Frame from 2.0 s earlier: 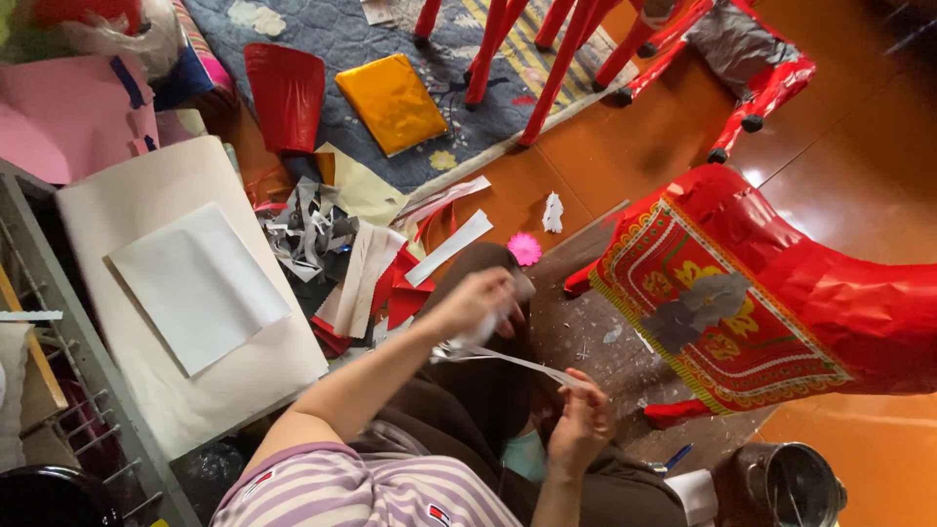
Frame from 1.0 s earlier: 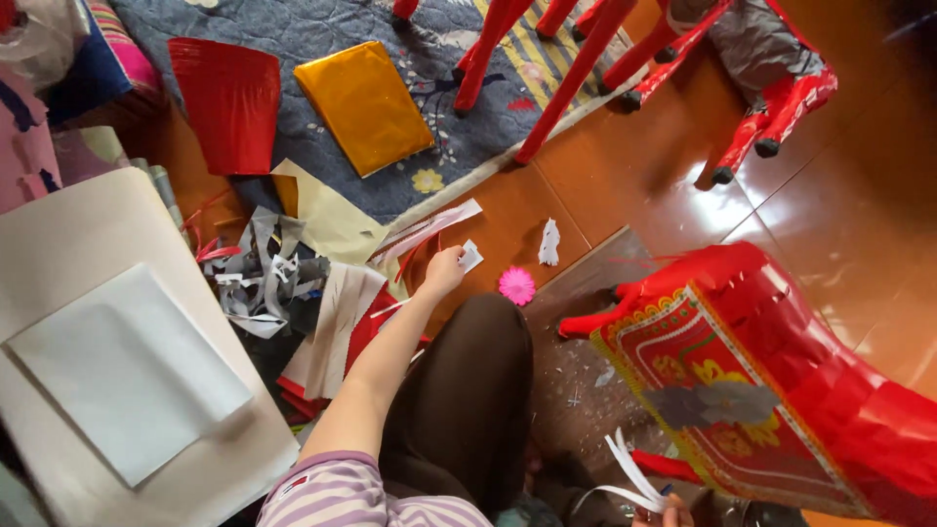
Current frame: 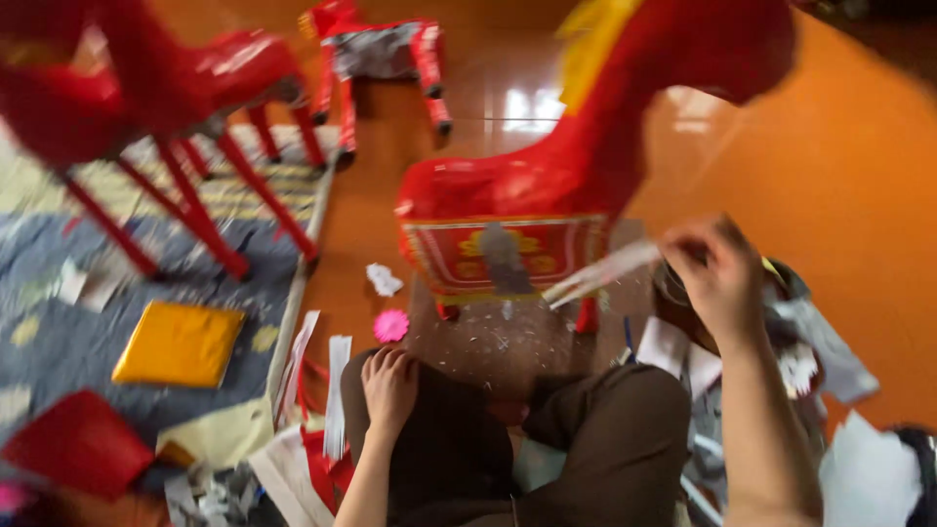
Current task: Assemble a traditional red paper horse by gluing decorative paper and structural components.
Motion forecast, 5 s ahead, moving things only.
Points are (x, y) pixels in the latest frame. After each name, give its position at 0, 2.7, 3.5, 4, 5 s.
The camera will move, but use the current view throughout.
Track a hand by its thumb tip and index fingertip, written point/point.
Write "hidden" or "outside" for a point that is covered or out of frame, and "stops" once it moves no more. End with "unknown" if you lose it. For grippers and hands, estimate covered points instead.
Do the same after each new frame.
long white paper strips: (603, 272) (659, 137) stops
small paper cutout: hidden hidden hidden (719, 416) (704, 396)
right hand: (665, 240)/(675, 241) (767, 138)/(742, 127) (644, 296)/(646, 292) (727, 428)/(727, 425) (705, 389)/(706, 395)

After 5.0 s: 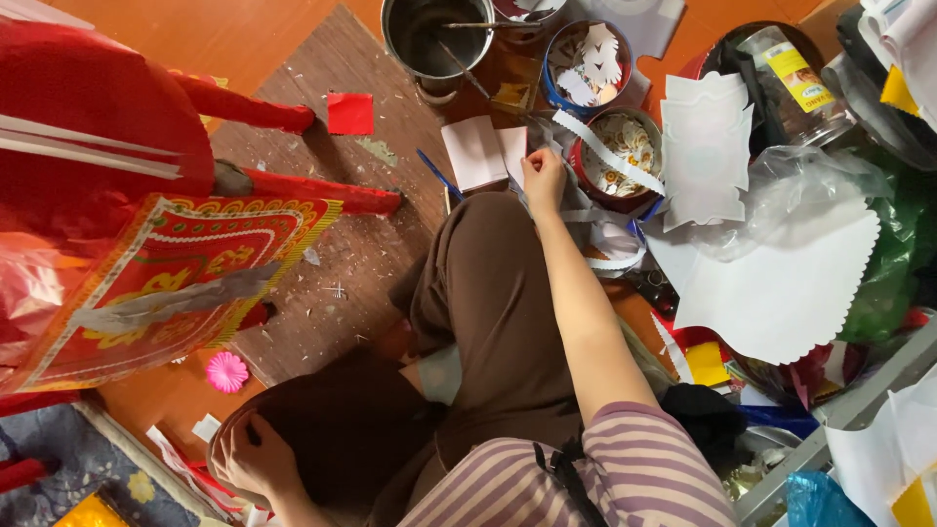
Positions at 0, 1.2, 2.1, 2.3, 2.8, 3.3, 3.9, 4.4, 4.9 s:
small paper cutout: (527, 170) (411, 57) (351, 102) (310, 237) (206, 507) (153, 517) hidden hidden hidden
left hand: (249, 418)/(249, 412) (237, 419)/(237, 412) (234, 422)/(232, 418) (275, 408)/(262, 386) (250, 472)/(198, 471) (170, 500)/(148, 512) unknown
right hand: (524, 159)/(529, 166) (443, 60)/(424, 49) (372, 96)/(367, 82) (349, 225)/(338, 217) (266, 512)/(220, 501) (200, 471)/(196, 465) unknown

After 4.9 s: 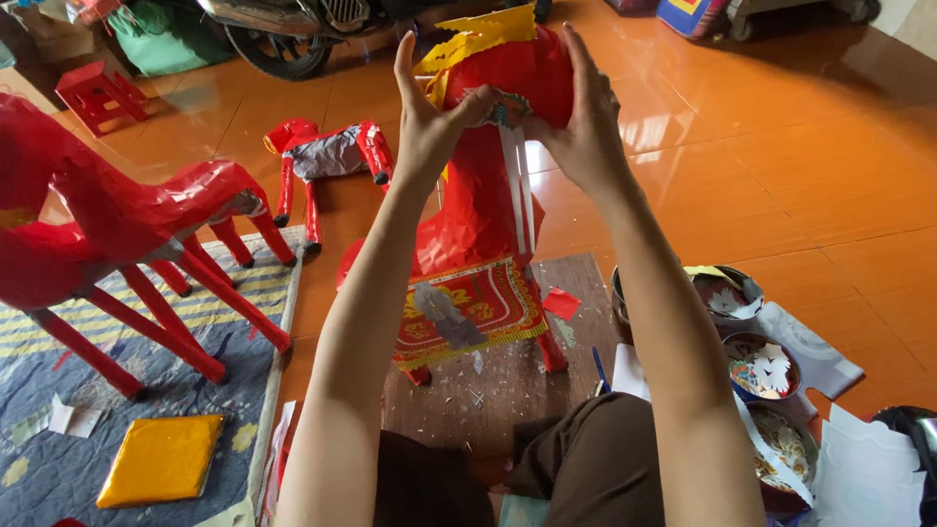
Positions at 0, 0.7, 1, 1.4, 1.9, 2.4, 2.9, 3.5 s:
white-backed decorative paper sheet: (867, 471) (867, 471) (867, 471) (867, 471) (867, 471) (885, 486) (879, 477) (613, 412)
left hand: (487, 91)/(414, 32) (275, 327)/(273, 323) (388, 400)/(389, 392) (421, 401)/(421, 396) (435, 408)/(438, 400) (431, 412)/(434, 405) (430, 413)/(433, 405) (471, 423)/(473, 428)
right hand: (512, 120)/(570, 31) (590, 387)/(592, 372) (584, 384)/(588, 366) (705, 463)/(713, 452) outside (841, 497)/(839, 504) (848, 484)/(852, 487) (575, 423)/(576, 429)

